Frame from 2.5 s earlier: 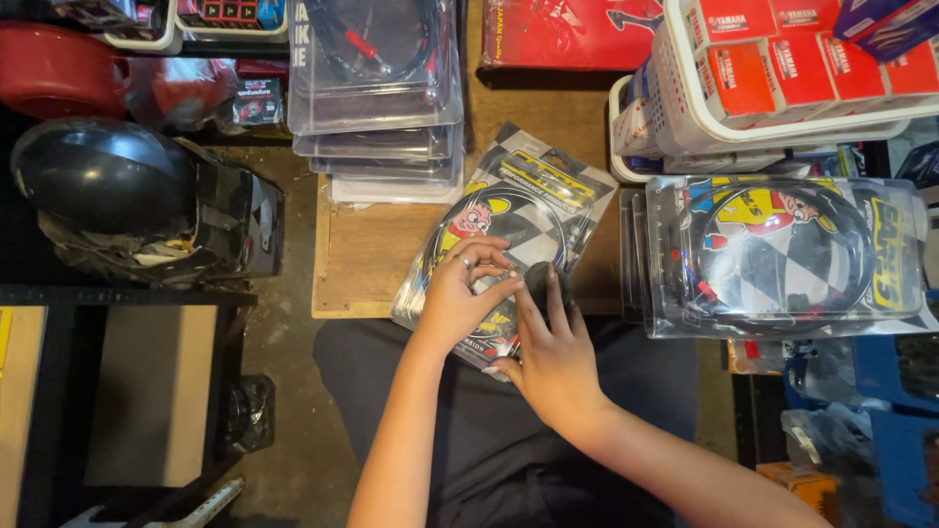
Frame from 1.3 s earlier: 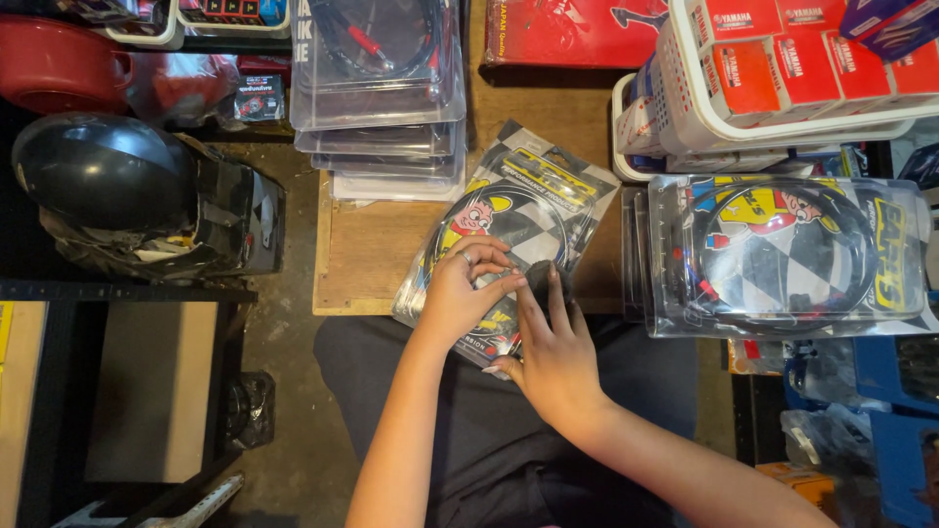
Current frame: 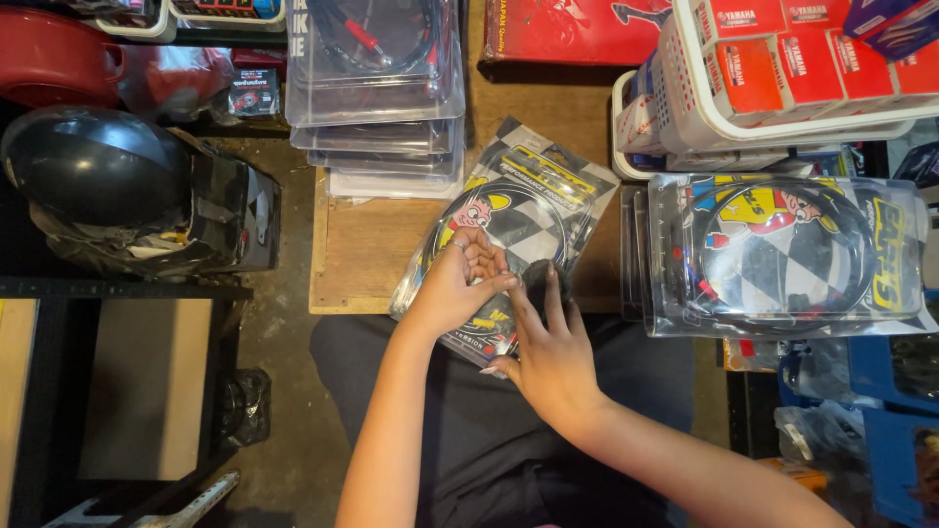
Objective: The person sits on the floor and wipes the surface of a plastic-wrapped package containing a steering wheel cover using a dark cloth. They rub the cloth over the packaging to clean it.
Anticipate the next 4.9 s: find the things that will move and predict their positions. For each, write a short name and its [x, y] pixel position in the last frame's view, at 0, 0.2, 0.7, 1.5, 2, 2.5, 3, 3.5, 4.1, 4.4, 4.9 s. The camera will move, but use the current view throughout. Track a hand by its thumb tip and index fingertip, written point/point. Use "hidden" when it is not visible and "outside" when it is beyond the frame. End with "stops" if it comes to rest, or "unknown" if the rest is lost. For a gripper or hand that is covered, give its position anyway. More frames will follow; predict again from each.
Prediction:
dark cloth: [543, 285] [544, 282] [543, 283] [544, 283] [543, 283] [543, 270] [538, 323] [533, 338] [548, 317] [551, 323] [556, 333]
left hand: [512, 285]/[488, 249] [511, 285]/[489, 249] [509, 284]/[487, 248] [510, 280]/[474, 254] [509, 288]/[474, 246] [497, 263]/[468, 242] [464, 237]/[454, 234] [398, 211]/[404, 216] [419, 226]/[413, 227] [428, 229]/[420, 228] [430, 230]/[419, 230]
right hand: [487, 363]/[520, 287] [486, 365]/[519, 288] [487, 364]/[519, 286] [487, 360]/[518, 286] [487, 362]/[517, 283] [499, 334]/[523, 260] [473, 396]/[501, 306] [438, 414]/[458, 311] [470, 361]/[524, 283] [499, 287]/[556, 227] [541, 252]/[597, 213]

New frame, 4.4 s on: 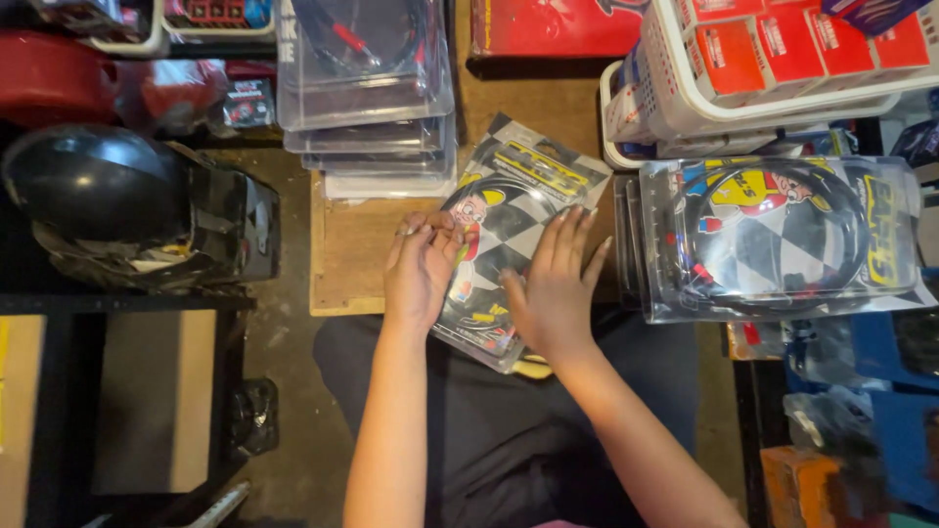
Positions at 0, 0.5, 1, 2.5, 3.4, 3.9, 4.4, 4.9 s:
dark cloth: [552, 315] [557, 325] [576, 296] [561, 298] [544, 312] [552, 309] [538, 325] [555, 318]
right hand: [499, 282]/[554, 220] [539, 245]/[593, 204] [539, 293]/[572, 241] [553, 276]/[555, 272] [543, 290]/[546, 286] [548, 280]/[555, 277] [535, 315]/[531, 306] [549, 307]/[537, 290]

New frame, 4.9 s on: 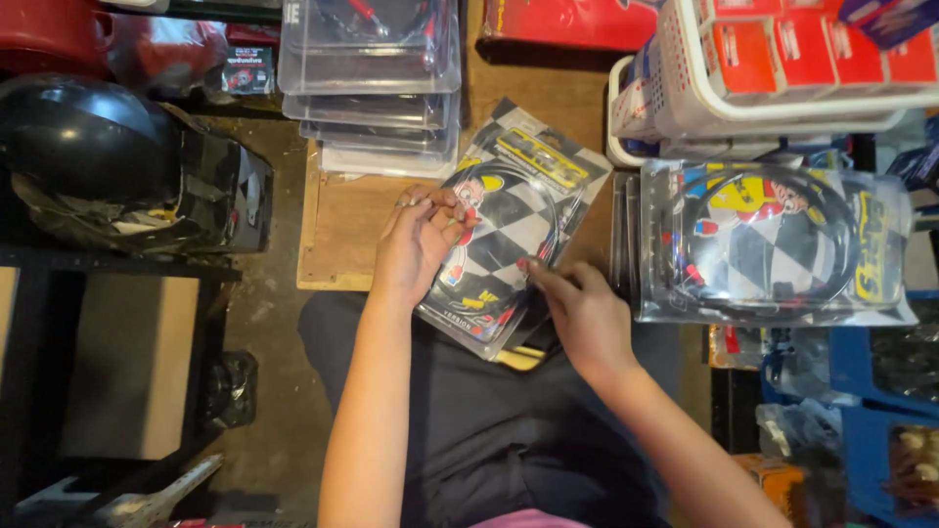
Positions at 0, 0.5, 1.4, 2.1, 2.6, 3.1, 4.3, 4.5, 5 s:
dark cloth: [546, 308] [546, 306] [547, 279] [551, 301] [537, 308] [533, 301] [530, 314] [532, 310] [538, 309]
left hand: [425, 199]/[419, 198] [429, 197]/[426, 197] [425, 199]/[416, 197] [422, 198]/[413, 199] [420, 197]/[413, 196] [425, 194]/[420, 194] [408, 191]/[409, 180] stops
right hand: [541, 297]/[530, 280] [545, 296]/[528, 280] [540, 286]/[544, 266] [571, 288]/[574, 264] [535, 291]/[534, 278] [529, 302]/[515, 273] [541, 305]/[521, 269] [539, 315]/[527, 277] [545, 284]/[542, 263]

